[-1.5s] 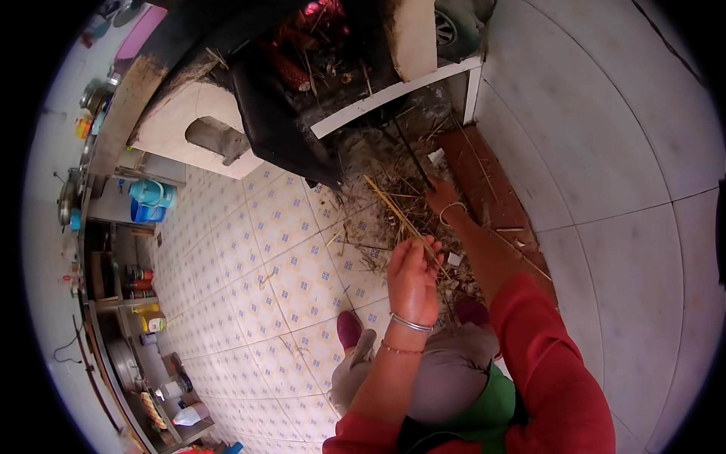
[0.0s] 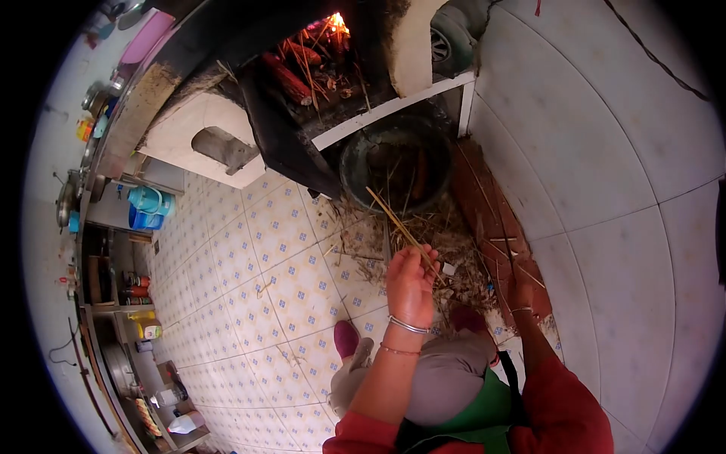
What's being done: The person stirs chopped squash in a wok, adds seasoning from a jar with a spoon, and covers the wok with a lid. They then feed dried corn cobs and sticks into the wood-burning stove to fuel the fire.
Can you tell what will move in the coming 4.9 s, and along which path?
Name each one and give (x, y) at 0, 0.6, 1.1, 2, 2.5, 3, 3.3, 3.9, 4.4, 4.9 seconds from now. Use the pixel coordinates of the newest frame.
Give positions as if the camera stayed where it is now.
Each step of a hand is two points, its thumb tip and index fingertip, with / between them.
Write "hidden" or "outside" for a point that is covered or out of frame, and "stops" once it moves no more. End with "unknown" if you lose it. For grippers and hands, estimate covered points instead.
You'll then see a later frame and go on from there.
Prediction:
bunch of thin dry sticks: (403, 230) (391, 191) (381, 190) (391, 193) (289, 61) (306, 80) (306, 80) hidden hidden hidden
dried corn cob: (420, 176) (420, 176) (416, 164) (395, 206) (275, 37) (245, 44) stops
left hand: (414, 250)/(416, 248) (408, 227)/(412, 227) (402, 229)/(405, 229) (406, 237)/(403, 224) (387, 236)/(371, 210) (326, 249)/(317, 237) (297, 257)/(290, 246) (316, 231)/(315, 223) (308, 237)/(305, 228) (295, 241)/(291, 232)
right hand: (511, 276)/(513, 260) (430, 185)/(425, 173) (415, 187)/(416, 176) (413, 264)/(431, 215) (307, 70)/(323, 46) (371, 221)/(366, 212) (347, 142)/(331, 131) (297, 68)/(281, 68) (391, 160)/(384, 154) (323, 247)/(310, 217)

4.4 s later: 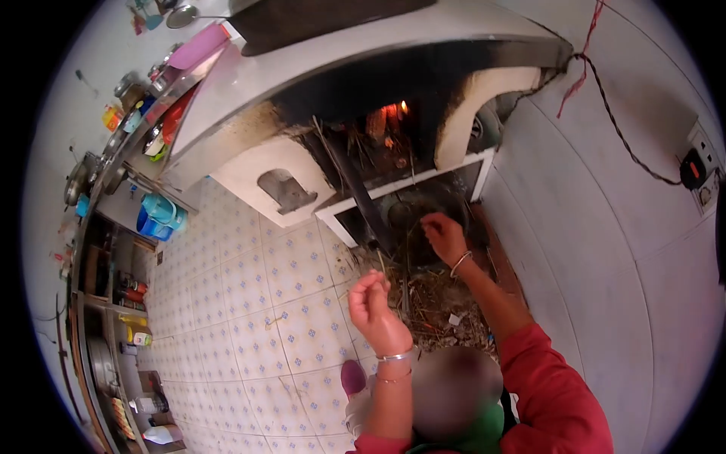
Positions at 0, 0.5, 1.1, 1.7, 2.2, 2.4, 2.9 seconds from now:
black metal stove door: (355, 190) (355, 190) (381, 148) stops
left hand: (375, 283)/(373, 275) (362, 284)/(359, 276) (379, 280)/(378, 272) (369, 306)/(369, 299) (310, 352)/(312, 347) (283, 346)/(283, 344) (242, 347)/(242, 342)
right hand: (428, 224)/(422, 218) (379, 291)/(371, 266) (416, 197)/(415, 173) (411, 267)/(407, 247) (321, 314)/(316, 309) (260, 305)/(253, 295) (200, 305)/(203, 309)

